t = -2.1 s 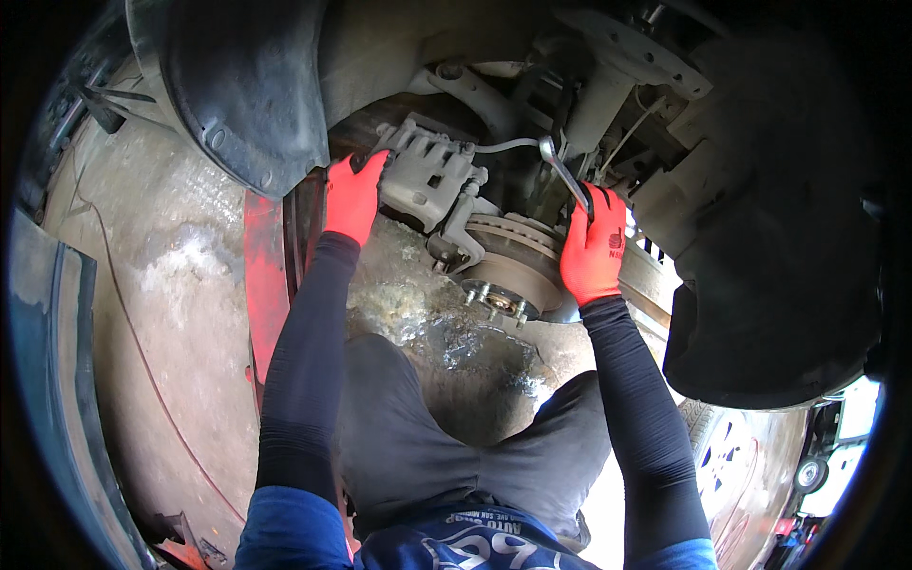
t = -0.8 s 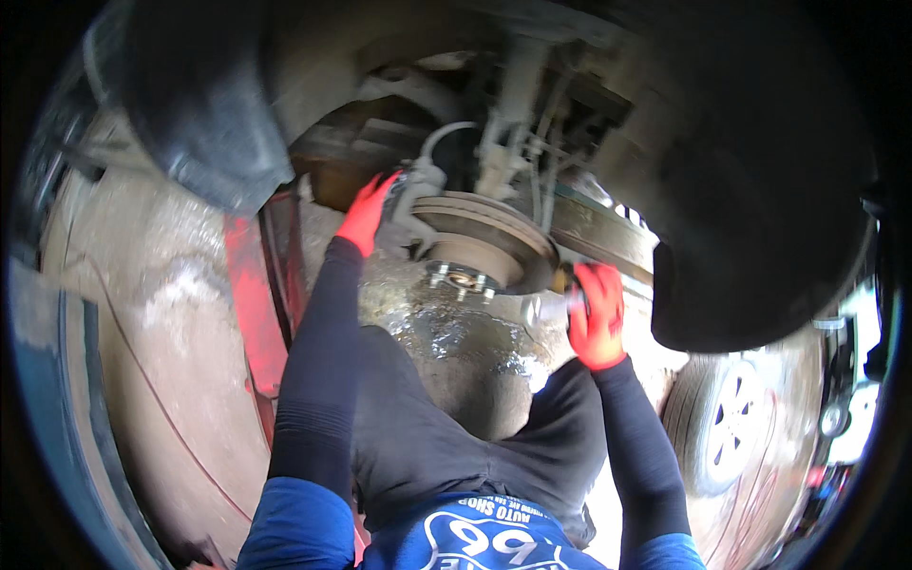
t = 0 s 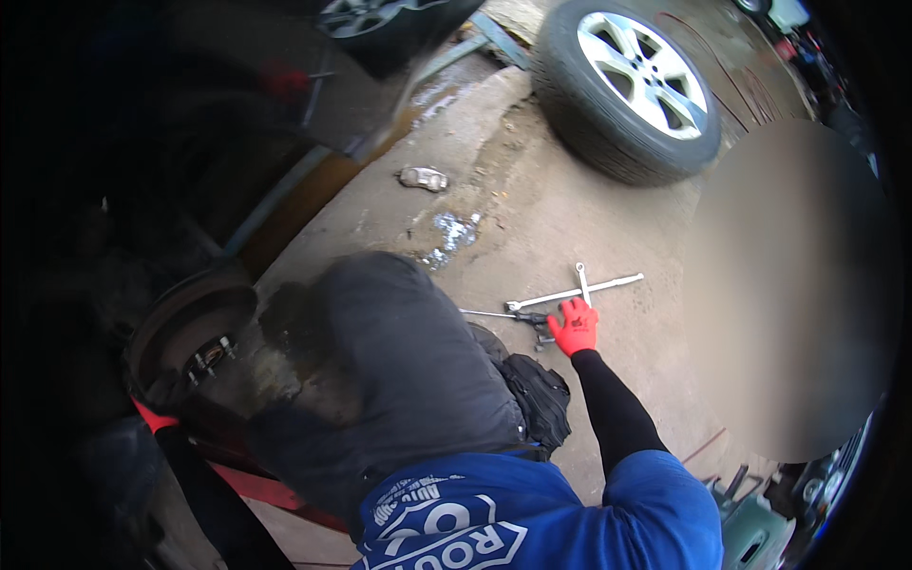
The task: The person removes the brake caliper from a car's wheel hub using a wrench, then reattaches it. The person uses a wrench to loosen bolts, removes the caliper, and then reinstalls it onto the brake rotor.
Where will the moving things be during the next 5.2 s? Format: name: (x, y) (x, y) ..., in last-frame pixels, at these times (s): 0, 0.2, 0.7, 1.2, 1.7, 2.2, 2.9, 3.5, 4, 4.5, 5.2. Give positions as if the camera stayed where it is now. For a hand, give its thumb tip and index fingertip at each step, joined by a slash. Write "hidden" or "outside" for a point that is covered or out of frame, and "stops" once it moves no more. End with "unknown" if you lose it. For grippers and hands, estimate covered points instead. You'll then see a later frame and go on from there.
black-handled screwdriver: (519, 316) (520, 315) (358, 331) (135, 431) (144, 389) (110, 361) (126, 315) (155, 401) (165, 421) (121, 364) (166, 422)
grey brake caliper: (161, 340) (159, 347) (153, 365) stops
left hand: (156, 386)/(141, 371) (130, 385)/(148, 367) (163, 397)/(134, 399) (143, 450)/(130, 434) (128, 414)/(125, 402) (85, 379)/(89, 372) (85, 324)/(98, 322) (149, 440)/(143, 420) (169, 467)/(159, 440) (93, 388)/(99, 372) (165, 473)/(152, 445)
right hand: (553, 322)/(565, 312) (528, 327)/(533, 310) (391, 350)/(358, 315) (116, 401)/(94, 375) (142, 328)/(109, 308) (144, 337)/(111, 313) (144, 343)/(111, 319) (141, 346)/(110, 322) (140, 352)/(116, 320) (141, 355)/(124, 319) (140, 361)/(124, 323)

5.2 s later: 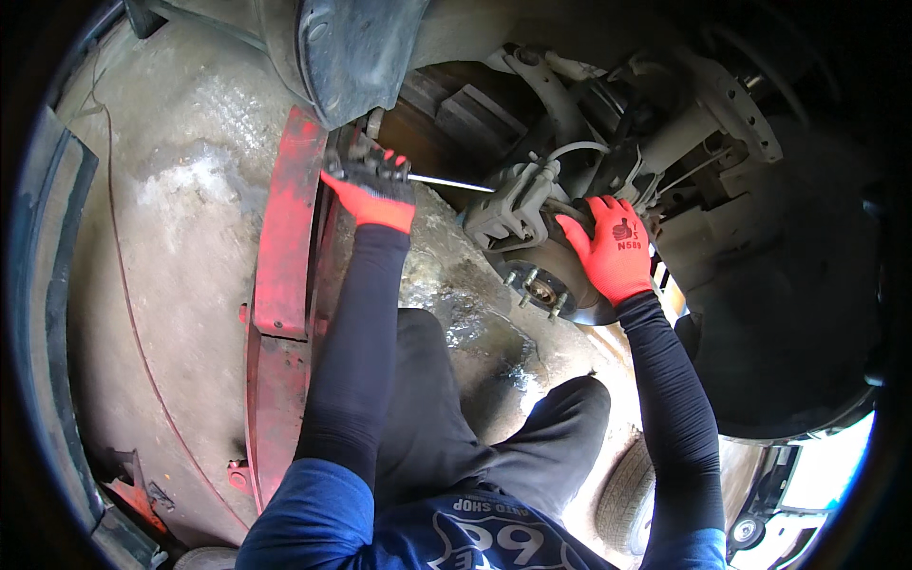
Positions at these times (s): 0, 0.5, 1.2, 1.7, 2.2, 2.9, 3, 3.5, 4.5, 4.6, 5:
black-handled screwdriver: (408, 175) (484, 120) (475, 116) (478, 104) (481, 113) (436, 117) (427, 121) (448, 140) (444, 143) (445, 142) (451, 106)
left hand: (323, 149)/(367, 135) (465, 53)/(485, 75) (449, 57)/(472, 75) (448, 31)/(475, 46) (443, 39)/(470, 57) (382, 50)/(416, 62) (370, 59)/(405, 71) (388, 76)/(426, 90) (367, 99)/(404, 102) (370, 93)/(408, 99) (399, 30)/(428, 47)
right hand: (564, 223)/(594, 206) (559, 227)/(592, 205) (546, 236)/(584, 165) (551, 234)/(564, 171) (557, 233)/(557, 174) (544, 221)/(556, 174) (543, 222)/(556, 174) (552, 228)/(561, 173) (551, 222)/(559, 164) (552, 224)/(560, 166) (552, 228)/(558, 173)

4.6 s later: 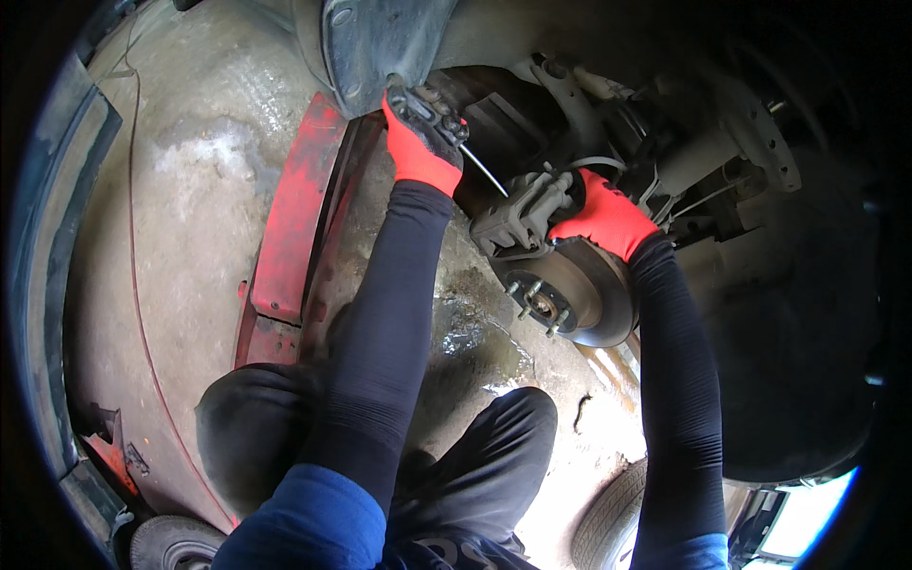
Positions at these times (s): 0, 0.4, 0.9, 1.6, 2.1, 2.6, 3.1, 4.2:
black-handled screwdriver: (455, 140) (465, 105) (478, 110) (521, 131) (526, 132) (514, 137) (500, 124) (498, 125)
left hand: (385, 84)/(422, 93) (420, 25)/(448, 44) (464, 32)/(478, 44) (541, 69)/(537, 93) (551, 61)/(549, 88) (522, 57)/(527, 85) (486, 45)/(496, 73) (470, 44)/(487, 67)

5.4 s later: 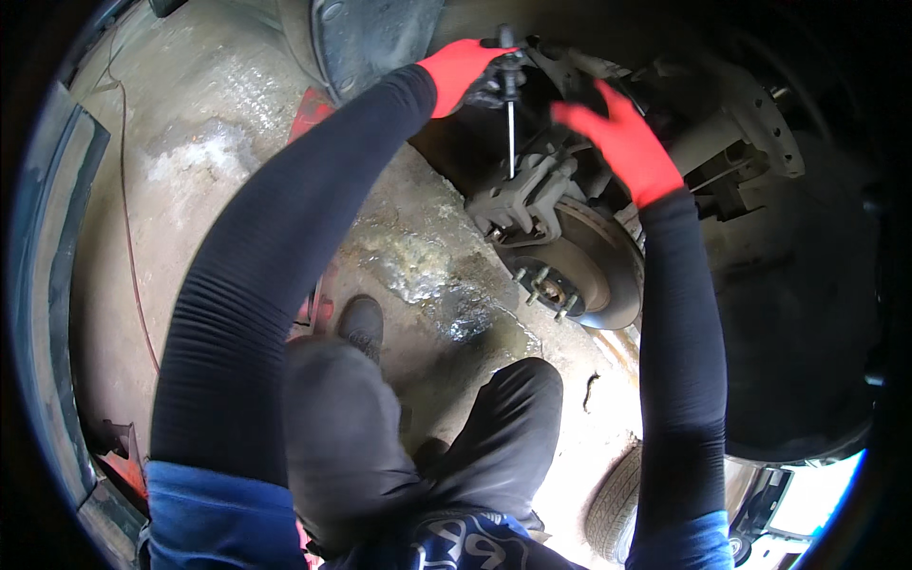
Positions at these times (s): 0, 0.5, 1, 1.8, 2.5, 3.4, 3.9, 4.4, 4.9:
black-handled screwdriver: (510, 97) (536, 105) (543, 110) (522, 111) (519, 107) (531, 111) (523, 109) (516, 107) (552, 112)
grey brake caliper: (522, 195) (522, 195) (542, 211) (529, 201) (530, 201) (540, 206) (538, 206) (539, 205) (553, 217)
left hand: (519, 47)/(521, 62) (485, 143)/(494, 141) (511, 172)/(532, 185) (506, 165)/(527, 180) (501, 166)/(524, 177) (515, 166)/(527, 184) (514, 165)/(531, 180) (515, 165)/(529, 178) (517, 179)/(531, 196)
right hand: (561, 109)/(594, 87) (528, 21)/(516, 30) (539, 19)/(527, 33) (500, 16)/(505, 30) (503, 16)/(500, 31) (510, 19)/(512, 39) (492, 22)/(505, 40) (482, 20)/(496, 35) (539, 34)/(534, 48)

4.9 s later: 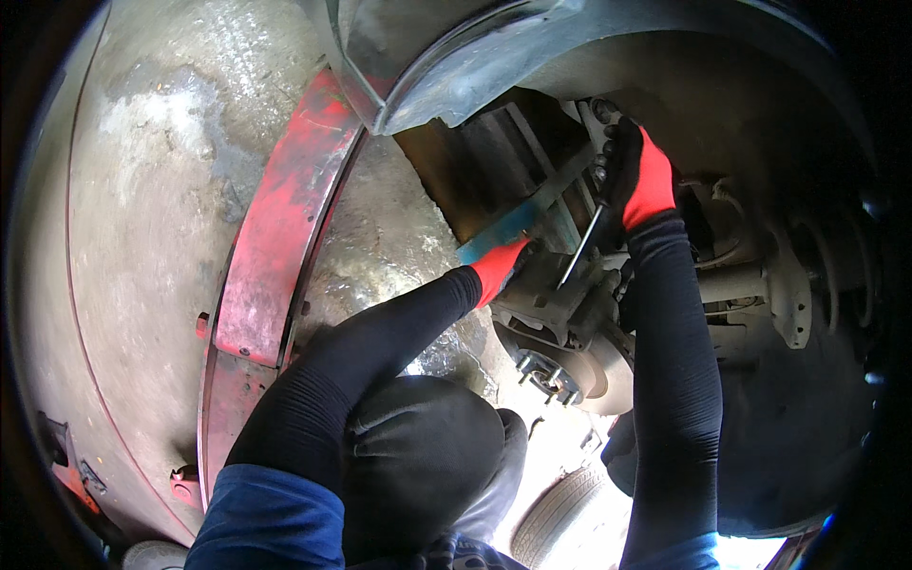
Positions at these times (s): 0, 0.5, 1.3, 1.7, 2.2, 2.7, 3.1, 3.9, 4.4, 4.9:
black-handled screwdriver: (603, 205) (640, 168) (585, 161) (546, 175) (546, 190) (532, 192) (520, 202) (509, 210) (604, 182) (602, 188)
grey brake caliper: (554, 295) (558, 288) (548, 271) (543, 285) (538, 289) (534, 288) (521, 289) (515, 290) (549, 290) (559, 293)
left hand: (521, 239)/(526, 255) (511, 232)/(527, 241) (509, 183)/(533, 193) (511, 232)/(526, 237) (516, 234)/(535, 244) (516, 233)/(534, 245) (511, 231)/(527, 240) (499, 233)/(518, 242) (519, 235)/(533, 247) (529, 239)/(543, 247)
right hand: (625, 117)/(610, 127) (678, 85)/(660, 87) (613, 73)/(593, 80) (535, 97)/(534, 101) (535, 121)/(536, 125) (524, 100)/(525, 110) (492, 113)/(507, 121) (497, 118)/(516, 119) (648, 103)/(638, 106) (606, 127)/(604, 134)

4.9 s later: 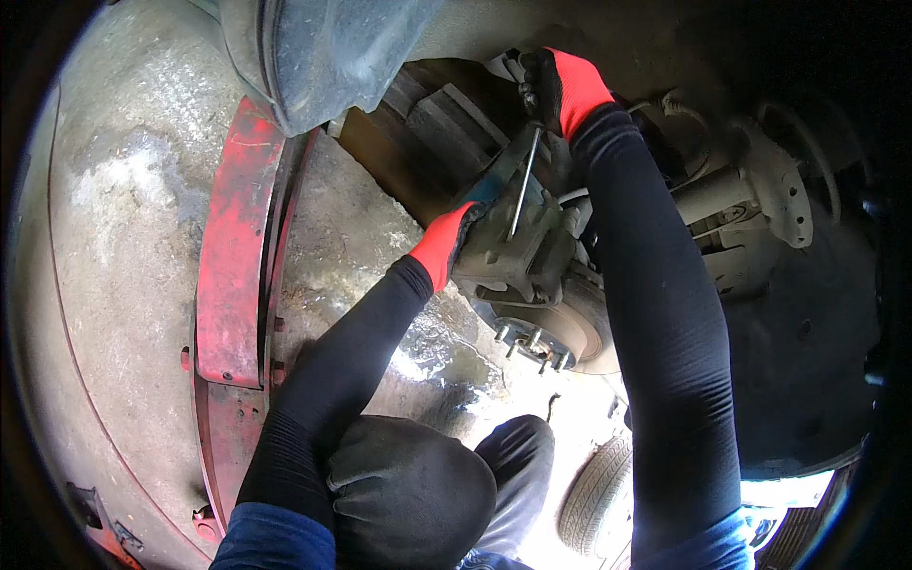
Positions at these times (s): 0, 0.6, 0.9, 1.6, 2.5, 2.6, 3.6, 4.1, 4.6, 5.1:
black-handled screwdriver: (537, 133) (512, 133) (510, 136) (510, 157) (507, 136) (512, 130) (493, 122) (457, 118) (433, 133) (424, 122)
grey brake caliper: (513, 248) (505, 248) (506, 248) (497, 251) (511, 254) (511, 254) (493, 250) (511, 257) (496, 255) (491, 251)
left hand: (476, 205)/(496, 211) (466, 198)/(481, 206) (467, 197)/(483, 206) (467, 197)/(487, 206) (456, 85)/(484, 90) (477, 27)/(520, 45) (494, 18)/(502, 48) (455, 22)/(474, 46) (418, 40)/(432, 60) (388, 21)/(408, 37)
right hand: (522, 72)/(523, 79) (484, 62)/(491, 71) (483, 73)/(491, 77) (471, 65)/(490, 68) (503, 57)/(506, 59) (515, 51)/(509, 41) (500, 278)/(528, 196) (519, 287)/(541, 203) (507, 285)/(508, 212) (501, 273)/(510, 219)

